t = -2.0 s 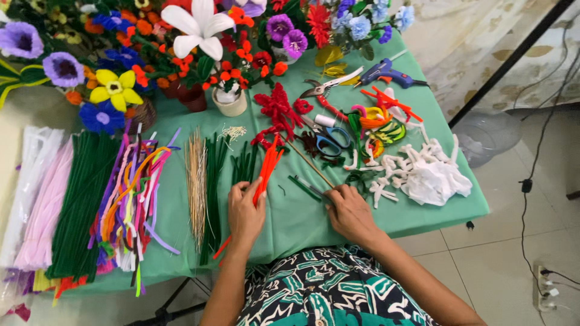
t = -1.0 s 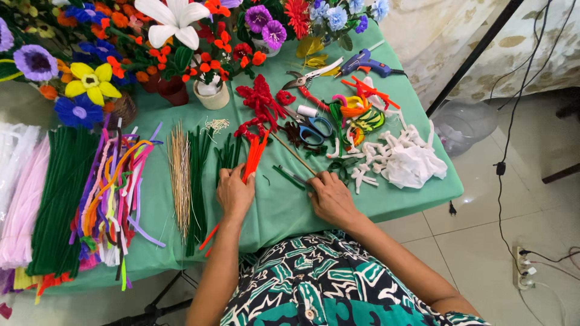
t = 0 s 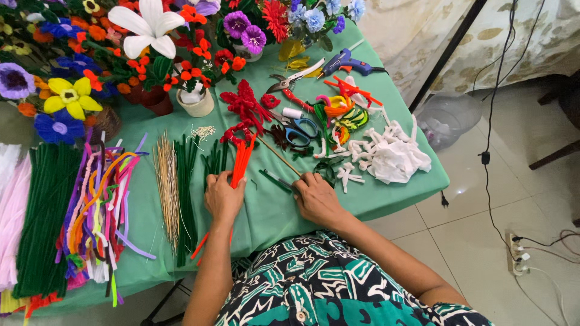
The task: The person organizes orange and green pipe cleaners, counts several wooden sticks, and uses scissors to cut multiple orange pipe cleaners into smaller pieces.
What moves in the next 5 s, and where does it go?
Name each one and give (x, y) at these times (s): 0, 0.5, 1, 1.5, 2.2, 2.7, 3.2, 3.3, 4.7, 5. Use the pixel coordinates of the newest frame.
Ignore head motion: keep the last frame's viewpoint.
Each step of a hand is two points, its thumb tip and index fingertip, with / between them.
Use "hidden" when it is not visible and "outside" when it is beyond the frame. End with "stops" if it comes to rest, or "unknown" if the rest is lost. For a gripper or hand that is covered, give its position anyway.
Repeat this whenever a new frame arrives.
bundle of long orange pipe cleaners: (234, 186) (231, 187) (231, 186) (232, 185) (224, 183) (223, 180) (225, 187) stops
short green pipe cleaner pieces: (276, 182) (276, 182) (276, 182) (273, 184) (269, 154) hidden hidden hidden hidden hidden
left hand: (243, 179)/(231, 174) (237, 181)/(229, 180) (237, 181)/(228, 179) (238, 179)/(228, 178) (230, 174)/(226, 172) (232, 163)/(232, 162) (237, 164)/(236, 164) (231, 163)/(233, 165) (239, 160)/(237, 177) (235, 163)/(238, 170)
right hand: (296, 196)/(296, 188) (296, 196)/(297, 188) (295, 196)/(298, 190) (287, 193)/(294, 189) (282, 170)/(294, 166) (239, 145)/(248, 148) (240, 141)/(239, 144) (242, 139)/(239, 144) (237, 153)/(236, 158) (233, 152)/(232, 158)

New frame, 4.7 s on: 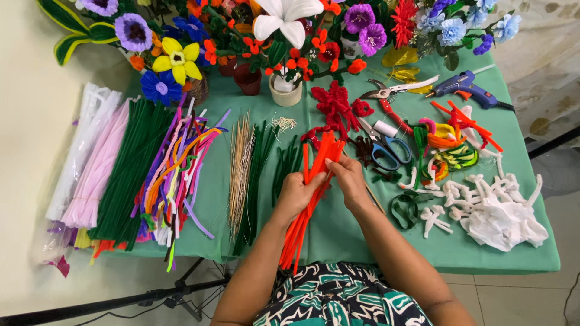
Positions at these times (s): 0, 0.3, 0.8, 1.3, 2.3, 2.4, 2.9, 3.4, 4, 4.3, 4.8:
bundle of long orange pipe cleaners: (308, 197) (307, 196) (309, 197) (313, 197) (306, 199) (305, 200) (300, 201) (259, 192) (278, 204) stops
left hand: (332, 172)/(323, 189) (323, 172)/(322, 179) (321, 176)/(320, 182) (327, 174)/(324, 194) (318, 163)/(325, 184) (318, 166)/(321, 186) (319, 166)/(322, 186) (287, 148)/(285, 153) (294, 159)/(292, 156) (303, 163)/(301, 158) (298, 165)/(294, 160)
right hand: (326, 161)/(323, 166) (324, 159)/(321, 166) (332, 159)/(328, 166) (331, 154)/(325, 156) (307, 165)/(308, 177) (312, 164)/(301, 167) (311, 136)/(293, 140) (367, 149)/(351, 144) (352, 181)/(341, 176) (339, 164)/(334, 158) (340, 152)/(341, 151)

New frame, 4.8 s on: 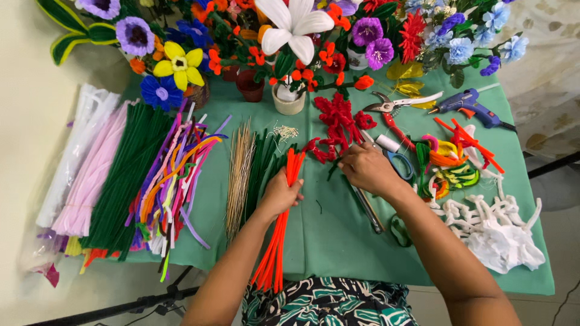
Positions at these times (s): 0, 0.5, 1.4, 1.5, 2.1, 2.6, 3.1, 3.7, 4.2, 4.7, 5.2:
bunch of short green pipe cleaners: (273, 169) (273, 169) (273, 169) (273, 169) (273, 169) (280, 169) (272, 166) (266, 170) (256, 168) stops
short green pipe cleaner piece: (354, 197) (351, 196) (344, 193) (344, 194) (345, 214) (384, 178) hidden hidden hidden hidden hidden
left hand: (301, 179)/(296, 173) (310, 185)/(296, 154) (312, 207)/(301, 170) (312, 207)/(302, 171) (307, 205)/(298, 176) (289, 188)/(275, 165) (273, 189)/(268, 164) (266, 191)/(268, 176) (262, 191)/(264, 181) stops
right hand: (343, 168)/(344, 167) (354, 196)/(358, 189) (354, 209)/(355, 201) (352, 211)/(352, 203) (351, 223)/(360, 220) (390, 186)/(396, 180) (297, 209)/(287, 192) (305, 183)/(292, 175) (286, 150)/(281, 147) (287, 145)/(282, 143) (287, 145)/(287, 140)

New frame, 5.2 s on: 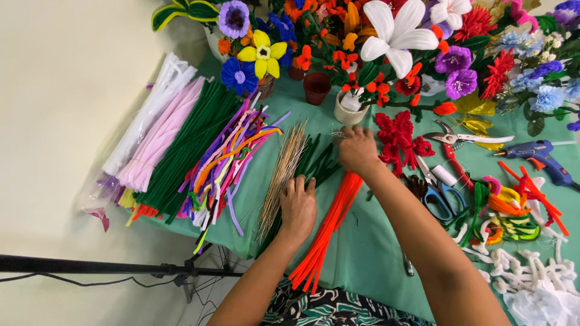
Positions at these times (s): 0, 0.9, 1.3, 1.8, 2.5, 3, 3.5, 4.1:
small bunch of long green pipe cleaners: (299, 170) (299, 170) (299, 170) (299, 170) (299, 170) (299, 170) (291, 194) (290, 196)
bunch of short green pipe cleaners: (321, 165) (311, 182) (307, 182) (313, 182) (310, 186) stops
left hand: (310, 194)/(312, 182) (295, 191)/(290, 188) (285, 201)/(281, 194) (282, 200)/(292, 189) (280, 201)/(282, 190) (280, 192)/(282, 190) (275, 187)/(274, 185) (260, 186)/(262, 176)
right hand: (343, 153)/(342, 148) (321, 180)/(321, 178) (313, 174)/(304, 164) (321, 178)/(323, 176) (325, 185)/(305, 172) (325, 186)/(307, 173) (318, 186)/(300, 176) (319, 186)/(302, 175)

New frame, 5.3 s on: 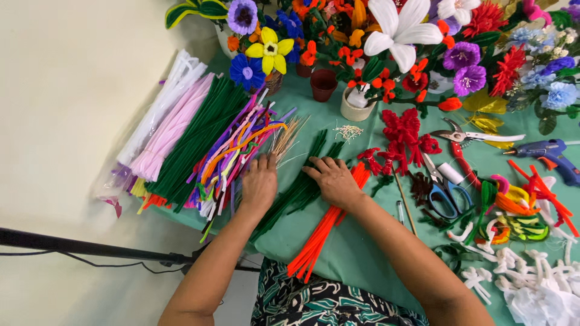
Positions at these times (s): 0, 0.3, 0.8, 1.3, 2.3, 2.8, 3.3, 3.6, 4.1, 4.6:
bundle of long orange pipe cleaners: (327, 221) (327, 221) (327, 221) (327, 221) (340, 221) (324, 216) (320, 210) (327, 217) stops
left hand: (274, 170)/(271, 155) (269, 161)/(270, 154) (294, 182)/(286, 159) (316, 199)/(307, 174) (352, 217)/(345, 198) (335, 217)/(332, 205) (335, 206)/(331, 201) (344, 212)/(342, 203) stops
right hand: (322, 180)/(306, 169) (324, 182)/(305, 169) (380, 202)/(370, 182) (371, 255)/(364, 233) (378, 254)/(372, 232) (380, 255)/(373, 233) (380, 236)/(379, 224) (364, 219)/(372, 214) (435, 234)/(438, 235) (440, 234)/(440, 226)

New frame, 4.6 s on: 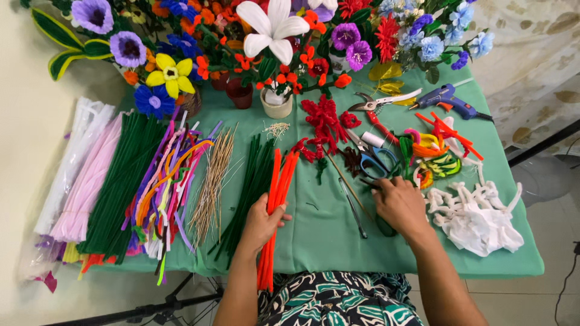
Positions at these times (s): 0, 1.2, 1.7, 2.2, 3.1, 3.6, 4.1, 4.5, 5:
bundle of long orange pipe cleaners: (273, 217) (292, 206) (289, 212) (271, 201) (288, 211) (290, 212) (288, 210) (291, 211) (296, 211)
short orange pipe cleaner piece: hidden hidden (322, 191) (315, 199) (324, 218) (324, 218) (324, 218) (324, 218) hidden
left hand: (284, 206)/(283, 200) (309, 205)/(309, 199) (304, 215)/(304, 205) (279, 197)/(284, 189) (296, 198)/(306, 202) (301, 198)/(303, 201) (295, 196)/(299, 198) (297, 196)/(302, 202) (306, 194)/(309, 210)
right hand: (375, 194)/(375, 186) (307, 180)/(303, 186) (321, 178)/(312, 184) (314, 192)/(315, 182) (296, 182)/(296, 187) (304, 185)/(305, 189) (309, 183)/(308, 189) (299, 184)/(296, 189) (307, 181)/(303, 190)

